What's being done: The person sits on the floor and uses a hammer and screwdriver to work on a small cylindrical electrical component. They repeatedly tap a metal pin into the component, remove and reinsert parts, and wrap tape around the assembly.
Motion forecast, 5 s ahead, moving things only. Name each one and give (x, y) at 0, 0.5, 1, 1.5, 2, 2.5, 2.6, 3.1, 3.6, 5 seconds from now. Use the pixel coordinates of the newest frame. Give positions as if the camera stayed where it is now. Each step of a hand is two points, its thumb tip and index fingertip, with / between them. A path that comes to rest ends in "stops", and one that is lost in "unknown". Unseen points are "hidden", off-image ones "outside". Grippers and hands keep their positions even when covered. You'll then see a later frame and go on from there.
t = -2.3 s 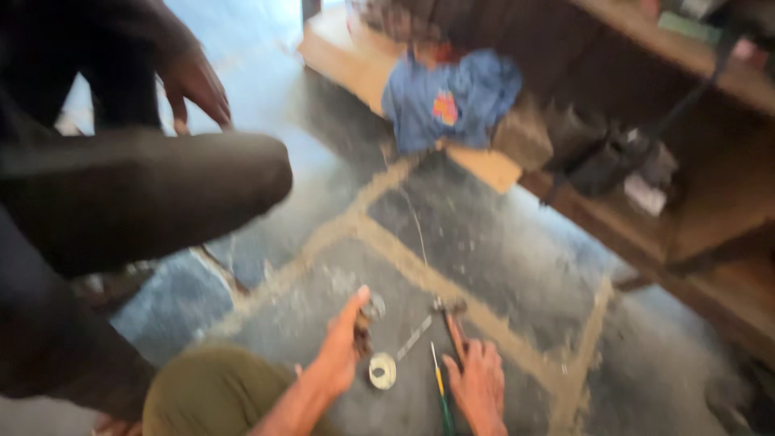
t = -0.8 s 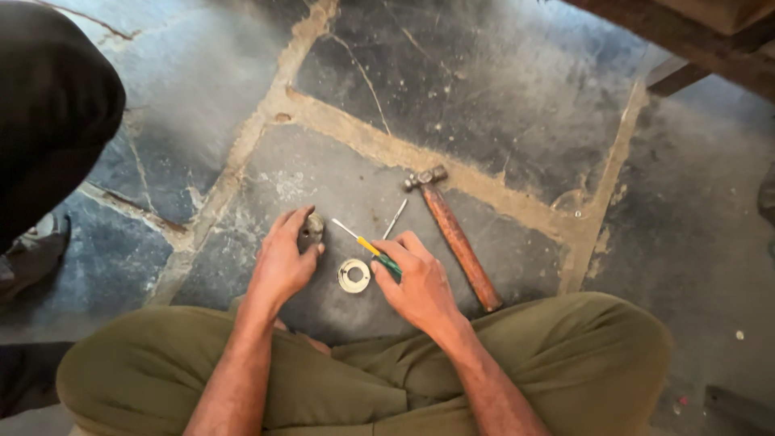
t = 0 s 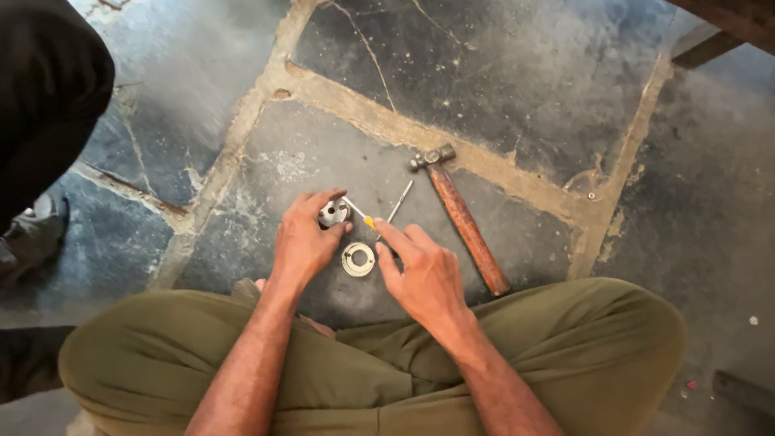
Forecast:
green and yellow screwdriver: (373, 225) (372, 235) (368, 236) (367, 232) (375, 230) (370, 232) (368, 231) (369, 237) (372, 233) (423, 221)
right hand: (381, 249)/(378, 223) (383, 261)/(374, 236) (381, 269)/(369, 240) (376, 259)/(369, 235) (387, 240)/(379, 229) (399, 258)/(373, 232) (404, 261)/(369, 232) (379, 257)/(371, 233) (382, 242)/(371, 232) (422, 238)/(437, 229)

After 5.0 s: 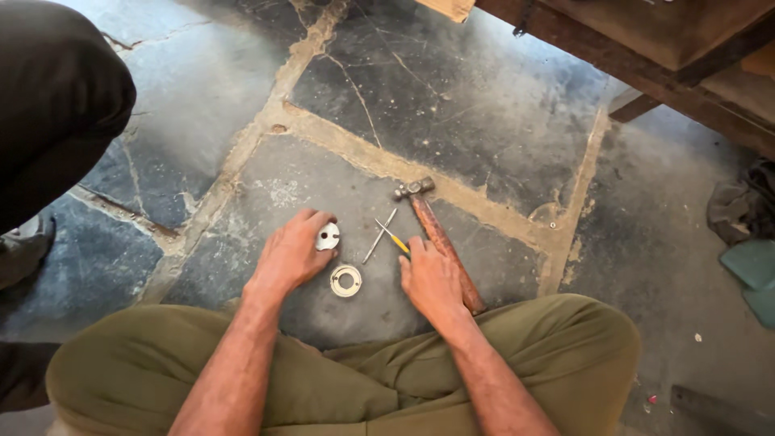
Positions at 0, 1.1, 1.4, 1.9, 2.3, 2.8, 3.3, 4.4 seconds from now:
wooden-handled ball-peen hammer: (440, 239) (440, 239) (440, 239) (440, 239) (440, 239) (440, 239) (440, 239) (433, 224)
green and yellow screwdriver: (402, 246) (391, 233) stops
small cylindrical copper coil spool: (323, 241) (379, 246) (382, 242) (383, 242) (385, 240) (407, 230) (420, 238) (343, 231)
notched silver metal end disc: (327, 236) (371, 241) (375, 237) (377, 238) (357, 211) (335, 228) hidden hidden
wide yellowish insulating tape strip: hidden (384, 248) (386, 244) (389, 244) (391, 243) (404, 241) (417, 237) (348, 229)
left hand: (333, 252)/(332, 221) (369, 261)/(369, 225) (374, 256)/(375, 214) (375, 260)/(375, 209) (363, 225)/(358, 197) (335, 237)/(329, 219) (396, 288)/(392, 209) (345, 242)/(341, 214)
right hand: (402, 261)/(415, 253) (373, 264)/(380, 232) (374, 260)/(381, 229) (376, 258)/(380, 229) (376, 261)/(387, 229) (387, 247)/(400, 211) (412, 253)/(411, 232) (432, 238)/(447, 213)

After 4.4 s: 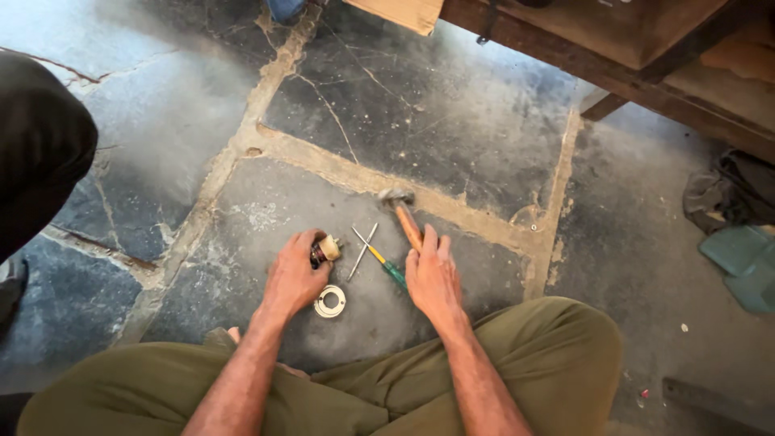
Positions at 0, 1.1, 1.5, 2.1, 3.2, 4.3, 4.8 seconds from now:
wooden-handled ball-peen hammer: (414, 237) (356, 252) (353, 252) (359, 243) (361, 247) (391, 239) (391, 239)
small cylindrical copper coil spool: (325, 251) (325, 245) (325, 245) (325, 243) (324, 245) (345, 234) (356, 243)
wide yellowish insulating tape strip: (329, 248) (330, 241) (330, 241) (330, 241) (328, 242) (344, 227) (355, 235)
left hand: (327, 262)/(321, 234) (333, 257)/(321, 234) (333, 257)/(321, 235) (329, 253)/(322, 231) (329, 255)/(324, 232) (321, 231)/(357, 224) (336, 241)/(362, 235)
right hand: (414, 252)/(427, 226) (367, 277)/(369, 234) (365, 277)/(367, 234) (368, 258)/(373, 216) (366, 266)/(365, 222) (377, 260)/(387, 229) (365, 264)/(373, 244)

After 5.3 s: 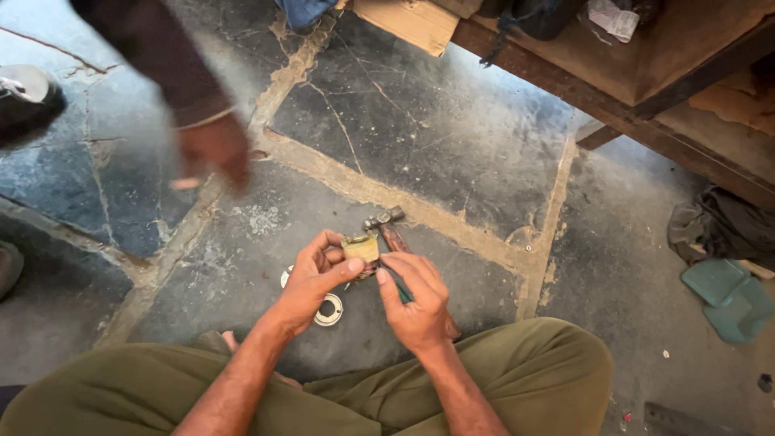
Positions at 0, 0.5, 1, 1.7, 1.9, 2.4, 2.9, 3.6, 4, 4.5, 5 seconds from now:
small cylindrical copper coil spool: (361, 253) (365, 253) (369, 256) (356, 262) (353, 253) (346, 251) (337, 252) (332, 251) (329, 240) (326, 242) (336, 245)
wide yellowish insulating tape strip: (361, 251) (366, 257) (369, 254) (353, 254) (354, 246) (349, 244) (333, 245) (327, 243) (330, 235) (329, 237) (337, 237)
thin translucent tape strip: hidden hidden (390, 266) (373, 269) (385, 258) (392, 251) (400, 249) (405, 245) (463, 242) hidden hidden
left hand: (355, 261)/(352, 247) (366, 272)/(353, 247) (361, 262)/(368, 243) (358, 256)/(371, 243) (336, 242)/(359, 231) (339, 243)/(351, 232) (342, 240)/(359, 230) (334, 236)/(345, 234) (315, 226)/(337, 222) (317, 223)/(333, 220) (329, 214)/(336, 225)
right hand: (380, 270)/(387, 258) (385, 272)/(388, 263) (397, 266)/(399, 263) (382, 271)/(383, 270) (406, 261)/(401, 259) (424, 252)/(415, 249) (435, 248)/(424, 247) (470, 243)/(460, 243) (476, 237)/(476, 229) (446, 236)/(455, 224) (531, 175)/(505, 157)

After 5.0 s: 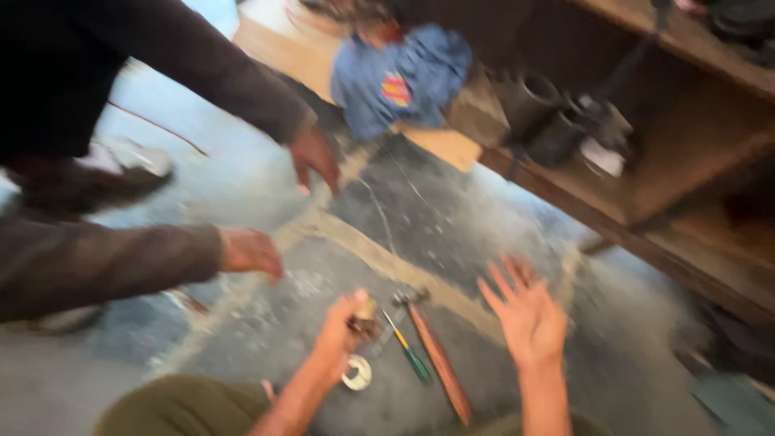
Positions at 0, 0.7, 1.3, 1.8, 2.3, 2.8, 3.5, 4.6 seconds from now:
small cylindrical copper coil spool: (363, 319) (383, 330) (383, 330) (386, 331) stops
wide yellowish insulating tape strip: (366, 311) (385, 328) (383, 334) (386, 336) (387, 336) (391, 334) (393, 332) (400, 327)
left hand: (362, 290)/(365, 301) (386, 313)/(387, 315) (368, 305)/(391, 318) (377, 316)/(389, 314) (381, 317)/(391, 315) (383, 318)/(391, 314) (384, 317)/(389, 310) (401, 348)/(401, 311)
right hand: (535, 279)/(513, 262) (402, 340)/(405, 326) (389, 344)/(399, 331) (392, 345)/(399, 334) (392, 347)/(397, 343) (399, 341)/(403, 339) (389, 345)/(402, 330) (418, 339)/(416, 335)

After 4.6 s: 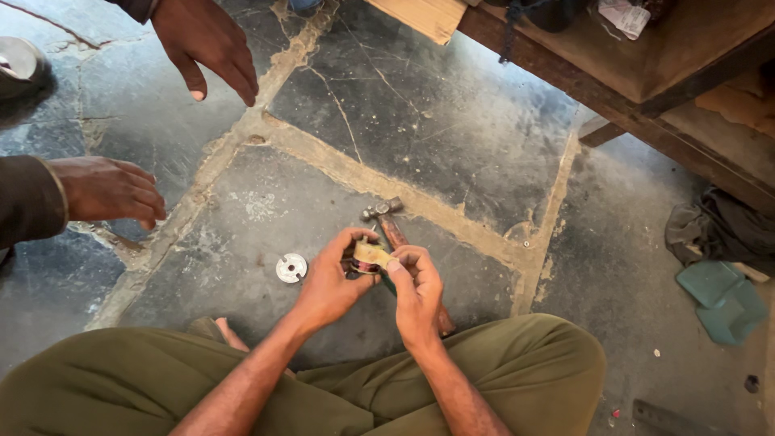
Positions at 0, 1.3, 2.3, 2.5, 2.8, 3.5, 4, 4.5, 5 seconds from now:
small cylindrical copper coil spool: (364, 259) (347, 246) (338, 247) (352, 240) (355, 237) (361, 240) (359, 239) (374, 252) (375, 260)
wide yellowish insulating tape strip: (374, 254) (369, 275) (432, 274) (453, 240) (450, 237) (444, 258) (515, 235) (584, 253) (671, 275)
left hand: (376, 277)/(373, 236) (374, 265)/(353, 229) (349, 267)/(345, 232) (359, 265)/(347, 218) (356, 265)/(354, 212) (366, 267)/(361, 217) (363, 261)/(360, 218) (375, 276)/(377, 231) (376, 282)/(377, 241)
right hand: (396, 265)/(394, 261) (394, 295)/(394, 292) (446, 287)/(447, 279) (452, 257)/(462, 247) (451, 237)/(465, 234) (443, 269)/(443, 250) (494, 237)/(542, 201) (404, 254)/(405, 228) (388, 272)/(389, 254)

